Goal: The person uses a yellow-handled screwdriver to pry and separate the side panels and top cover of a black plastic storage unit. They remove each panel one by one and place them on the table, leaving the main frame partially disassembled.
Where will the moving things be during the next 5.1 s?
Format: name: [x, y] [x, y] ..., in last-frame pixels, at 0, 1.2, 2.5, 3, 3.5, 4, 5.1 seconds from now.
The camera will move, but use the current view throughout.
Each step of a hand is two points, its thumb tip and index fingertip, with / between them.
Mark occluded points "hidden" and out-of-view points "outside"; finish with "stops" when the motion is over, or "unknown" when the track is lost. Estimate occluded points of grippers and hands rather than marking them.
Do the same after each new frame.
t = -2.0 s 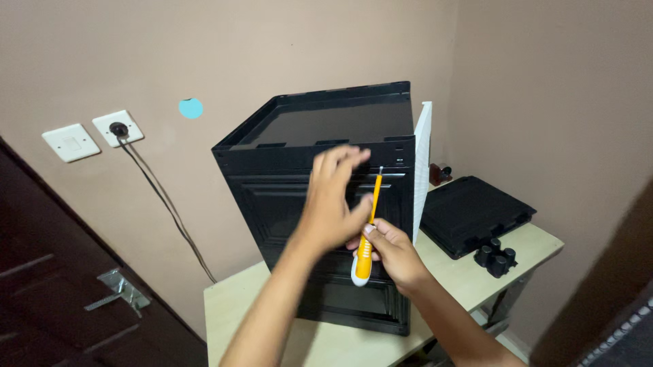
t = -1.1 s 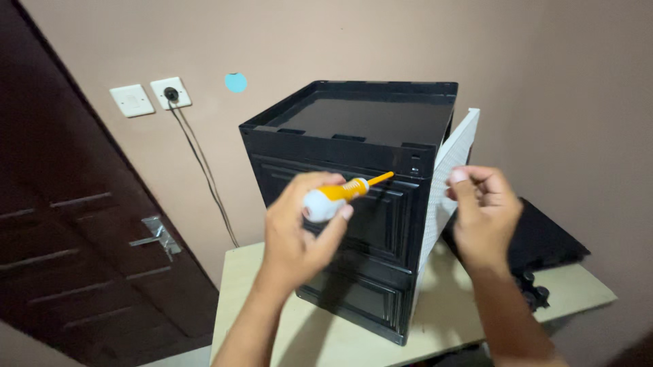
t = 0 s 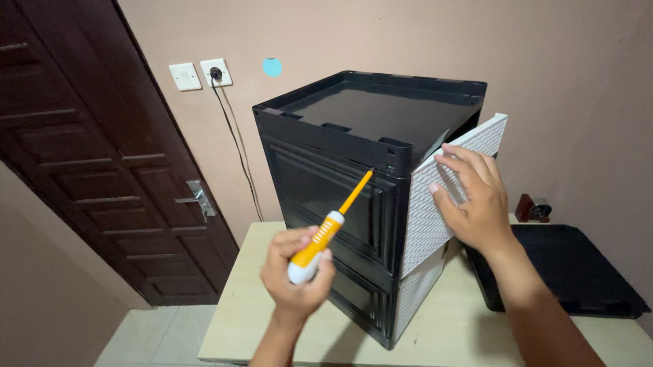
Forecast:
yellow-handled screwdriver: [329, 227] [339, 230] [351, 237] [355, 238] [357, 236] [358, 233] [394, 347]
white woven-pattern door panel: [449, 194] [464, 198] [482, 209] [488, 213] [502, 217] [531, 236] [538, 247]
left hand: [326, 250]/[305, 241] [337, 251]/[318, 248] [354, 262]/[335, 265] [358, 262]/[340, 267] [360, 262]/[341, 260] [364, 262]/[343, 261] outside/[385, 350]
right hand: [434, 187]/[439, 159] [508, 174]/[510, 167] [532, 188]/[539, 175] [541, 196]/[550, 183] [564, 212]/[576, 197] [608, 264]/[632, 243] [628, 295]/[652, 279]

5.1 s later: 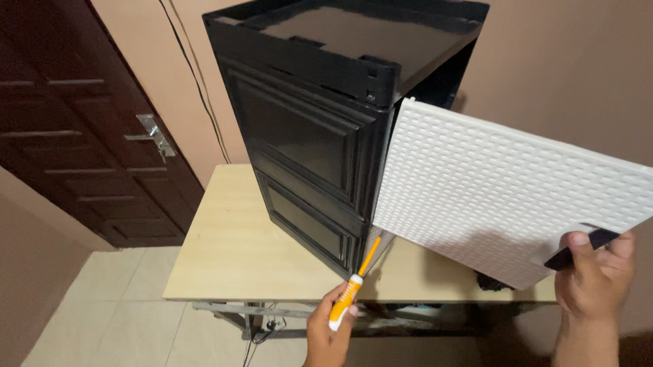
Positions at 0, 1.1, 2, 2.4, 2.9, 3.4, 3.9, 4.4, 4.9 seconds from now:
yellow-handled screwdriver: [354, 283] [355, 272] [358, 261] [358, 273] [339, 295] [324, 310] [325, 317] [331, 324] [338, 322]
white woven-pattern door panel: [500, 192] [494, 193] [515, 187] [562, 195] [573, 209] [525, 201] [521, 206] [526, 209] [514, 203]
left hand: [352, 308]/[345, 286] [345, 287]/[356, 275] [349, 281]/[360, 265] [345, 297]/[354, 275] [326, 317]/[330, 289] [316, 325]/[318, 300] [324, 322]/[326, 298] [327, 325]/[330, 302] [338, 326]/[341, 302]
right hand: [573, 236]/[596, 221] [575, 238]/[613, 206] [598, 247]/[612, 229] [628, 278]/[625, 261] [613, 265]/[610, 259] [557, 235]/[553, 237] [558, 232]/[551, 229] [556, 251]/[556, 244] [551, 227]/[546, 229]

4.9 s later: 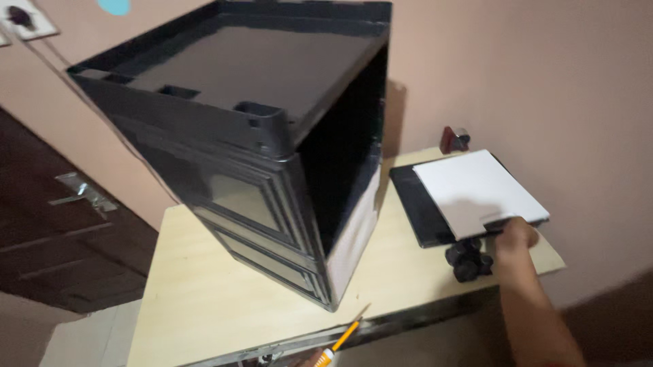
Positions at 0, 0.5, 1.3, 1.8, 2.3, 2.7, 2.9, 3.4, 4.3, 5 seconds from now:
yellow-handled screwdriver: [331, 352] [357, 320] [382, 294] [352, 280] [331, 272] [339, 268] [350, 258] [359, 215] [195, 248] [151, 225]
white woven-pattern door panel: [477, 192] [460, 200] stops
black plastic storage unit: [270, 158] [270, 158] [270, 158] [270, 158] [262, 178] [264, 181] [258, 178] [239, 173] [197, 190] [168, 201]
left hand: [331, 356]/[329, 329] [347, 335]/[346, 308] unknown
right hand: [518, 206]/[514, 209] [421, 288]/[413, 274] [376, 294]/[376, 280] [333, 264]/[359, 242] [314, 255]/[323, 252] [321, 254]/[331, 246] [330, 244]/[338, 236] [343, 205]/[348, 204] [185, 231]/[180, 230] [130, 190]/[132, 211]

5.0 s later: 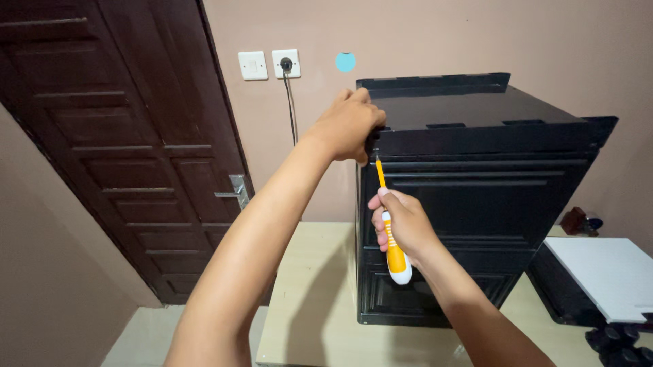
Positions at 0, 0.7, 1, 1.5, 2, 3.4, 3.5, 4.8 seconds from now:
yellow-handled screwdriver: [389, 222] [368, 218] [377, 218] [385, 221] [367, 225] [438, 196] [438, 197] [442, 204]
right hand: [383, 191]/[373, 208] [368, 183]/[363, 200] [376, 190]/[367, 198] [380, 191]/[373, 202] [368, 194]/[359, 203] [428, 191]/[427, 190] [427, 191]/[425, 189] [422, 184]/[412, 194]

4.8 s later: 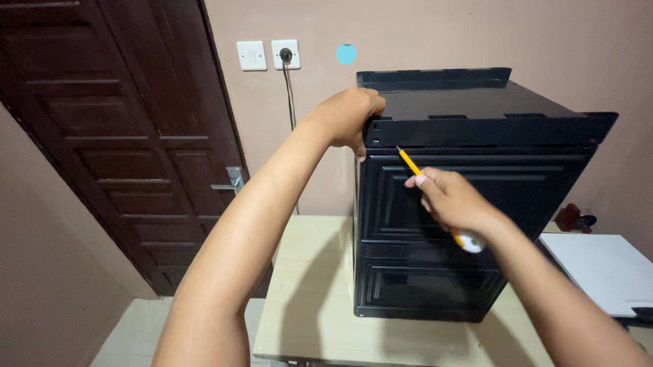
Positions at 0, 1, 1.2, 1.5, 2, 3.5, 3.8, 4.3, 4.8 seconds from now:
yellow-handled screwdriver: [437, 199] [409, 357] [410, 359] [412, 363] outside [550, 253] [545, 276] [545, 314] [566, 221]
black plastic storage unit: [464, 196] [464, 196] [464, 196] [464, 196] [464, 196] [492, 187] [492, 186] [524, 187] [569, 182]
left hand: [358, 157]/[371, 119] [351, 162]/[362, 127] [350, 160]/[363, 123] [351, 160]/[361, 120] [345, 162]/[357, 122] [453, 259]/[378, 224] [433, 247]/[366, 215] [417, 244]/[366, 211] [525, 283]/[459, 257]
right hand: [417, 178]/[407, 189] [400, 343]/[393, 354] unknown

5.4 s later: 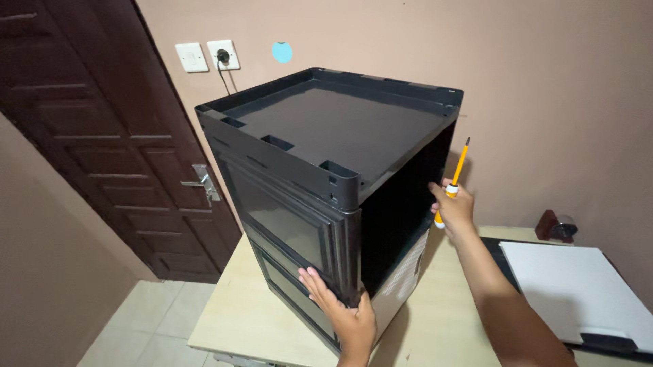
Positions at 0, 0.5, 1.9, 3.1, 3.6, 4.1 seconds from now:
yellow-handled screwdriver: [452, 189] [447, 196] [380, 269] [423, 167] [443, 202] [424, 242]
black plastic storage unit: [332, 204] [334, 200] [284, 197] [310, 192] [308, 207] [269, 213]
left hand: [360, 290]/[307, 269] [322, 287]/[282, 259] [229, 232]/[206, 207] [353, 273]/[340, 265] [295, 277]/[282, 265] [237, 267]/[230, 252]
right hand: [431, 185]/[440, 178] [423, 196]/[433, 192] [352, 265]/[369, 255] [417, 159]/[409, 155] [432, 193]/[419, 176] [405, 234]/[408, 205]

